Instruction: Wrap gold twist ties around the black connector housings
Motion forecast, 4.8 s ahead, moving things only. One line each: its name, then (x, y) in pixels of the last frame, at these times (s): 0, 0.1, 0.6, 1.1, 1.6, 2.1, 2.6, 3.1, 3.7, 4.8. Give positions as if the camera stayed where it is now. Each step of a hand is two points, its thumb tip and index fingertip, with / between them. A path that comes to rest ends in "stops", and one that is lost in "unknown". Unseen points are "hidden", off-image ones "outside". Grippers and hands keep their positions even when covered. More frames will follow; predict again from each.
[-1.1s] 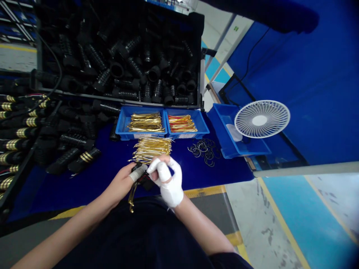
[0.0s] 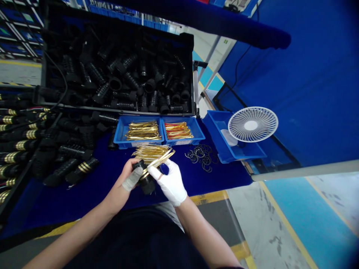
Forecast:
black connector housing: (145, 178) (140, 177) (138, 177) (134, 146) (142, 151) (138, 157) (159, 162) (165, 160) (164, 164) (170, 182)
bunch of gold twist ties: (158, 162) (157, 165) (148, 170) (144, 136) (145, 149) (138, 151) (162, 158) (164, 162) (164, 166) (165, 189)
thin black ring: hidden hidden hidden hidden hidden hidden hidden (179, 159) (171, 166) hidden
left hand: (144, 171)/(144, 164) (142, 166)/(140, 162) (139, 168)/(136, 160) (137, 137)/(135, 134) (145, 141)/(142, 138) (140, 138)/(141, 144) (163, 157)/(167, 153) (175, 165)/(169, 148) (174, 170)/(169, 149) unknown
right hand: (149, 168)/(149, 162) (146, 169)/(149, 166) (154, 160)/(153, 170) (140, 159)/(142, 151) (144, 161)/(143, 154) (152, 173)/(149, 158) (201, 156)/(199, 152) (188, 161)/(185, 159) (180, 172)/(170, 167) (165, 194)/(162, 172)

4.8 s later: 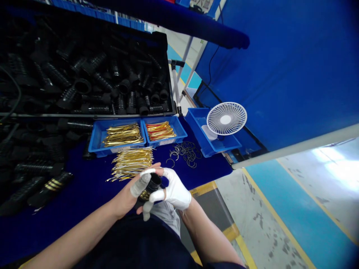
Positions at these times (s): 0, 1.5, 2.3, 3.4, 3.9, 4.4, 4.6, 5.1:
black connector housing: (149, 187) (152, 173) (142, 173) (138, 189) (110, 196) (52, 172) (53, 180) (54, 200)
bunch of gold twist ties: (145, 195) (146, 175) (143, 168) (137, 189) (102, 205) (82, 201) (75, 200) (58, 196)
right hand: (144, 201)/(141, 177) (149, 179)/(151, 163) (173, 162)/(169, 159) (136, 193)/(137, 177) (124, 198)/(119, 182) (116, 185)/(112, 182) (107, 181)/(107, 181) (135, 154)/(134, 154)

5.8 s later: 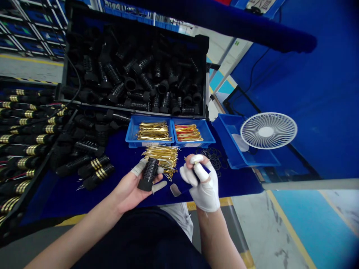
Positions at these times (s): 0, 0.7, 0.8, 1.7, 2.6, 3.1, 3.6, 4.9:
black connector housing: (149, 174) (155, 177) (155, 179) (129, 169) (159, 209) (160, 210) (165, 202) (158, 183)
gold twist tie: (186, 159) (161, 174) (161, 175) (148, 161) (181, 202) (186, 202) (185, 203) (139, 211)
left hand: (146, 161)/(157, 162) (153, 159)/(163, 164) (156, 161)/(164, 164) (131, 153)/(138, 156) (166, 183)/(171, 195) (167, 185)/(172, 200) (166, 187)/(170, 184) (165, 183)/(161, 185)
right hand: (193, 163)/(192, 163) (165, 175)/(166, 181) (164, 175)/(166, 181) (174, 177)/(169, 168) (170, 195)/(169, 192) (172, 203)/(171, 197) (176, 194)/(178, 195) (216, 180)/(197, 193)

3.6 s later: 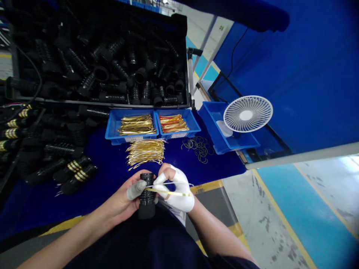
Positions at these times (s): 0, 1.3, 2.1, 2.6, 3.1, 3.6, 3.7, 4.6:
black connector housing: (147, 196) (143, 178) (139, 177) (112, 164) (96, 157) (105, 160) (106, 158) (122, 191)
gold twist tie: (167, 193) (123, 208) (119, 169) (116, 148) (105, 147) (110, 156) (114, 157) (147, 174)
gold twist tie: hidden hidden hidden hidden (140, 120) (113, 159) (117, 161) (148, 175)
left hand: (146, 181)/(154, 177) (150, 177)/(146, 179) (133, 161)/(139, 165) (101, 149)/(115, 151) (83, 143)/(102, 142) (100, 151)/(113, 143) (117, 156)/(115, 146) (125, 165)/(138, 176)
right hand: (156, 186)/(159, 186) (196, 167)/(179, 182) (137, 137)/(130, 135) (121, 118)/(123, 119) (144, 112)/(145, 113) (115, 160)/(121, 162) (118, 161)/(123, 163) (124, 181)/(121, 176)

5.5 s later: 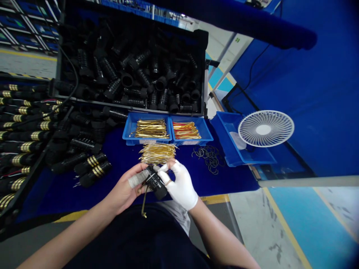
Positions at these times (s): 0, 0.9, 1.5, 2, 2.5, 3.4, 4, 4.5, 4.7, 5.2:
black connector housing: (155, 182) (152, 176) (152, 176) (152, 173) (149, 169) (159, 175) (159, 180) (153, 178) (155, 179) (157, 180)
gold twist tie: (144, 202) (155, 161) (154, 167) (157, 165) (163, 159) (177, 170) (147, 189) (134, 194) (143, 198) (146, 194)
gold twist tie: (143, 205) (157, 163) (155, 170) (158, 168) (164, 162) (177, 174) (149, 191) (136, 196) (146, 200) (153, 195)
left hand: (152, 172)/(153, 167) (147, 166)/(152, 167) (149, 161)/(156, 163) (152, 160)/(156, 159) (146, 163)/(150, 154) (156, 171)/(159, 159) (162, 172)/(162, 171) (160, 172)/(161, 170) (160, 173)/(159, 169) (157, 168)/(159, 169)
right hand: (161, 170)/(163, 175) (176, 166)/(175, 162) (164, 171)/(161, 167) (167, 170)/(164, 167) (168, 168)/(165, 167) (166, 166)/(168, 172) (166, 169)/(168, 174) (173, 180)/(172, 185) (215, 170)/(196, 184) (169, 165)/(162, 169)

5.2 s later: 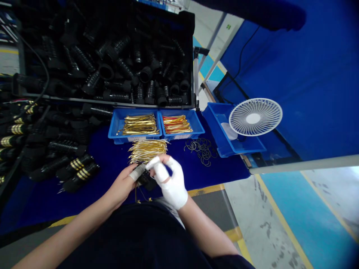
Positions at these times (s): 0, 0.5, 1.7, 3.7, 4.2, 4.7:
black connector housing: (146, 179) (148, 162) (145, 169) (130, 152) stops
gold twist tie: (136, 194) (161, 153) (162, 156) (131, 146) (135, 147) (133, 141)
gold twist tie: (143, 194) (157, 157) (164, 160) (133, 149) (137, 150) (137, 148)
left hand: (146, 166)/(149, 167) (157, 173)/(143, 150) (145, 167)/(143, 160) (128, 144)/(129, 136) (130, 145)/(129, 135) (120, 142)/(130, 134)
right hand: (155, 163)/(149, 167) (160, 161)/(158, 155) (155, 162)/(156, 162) unknown

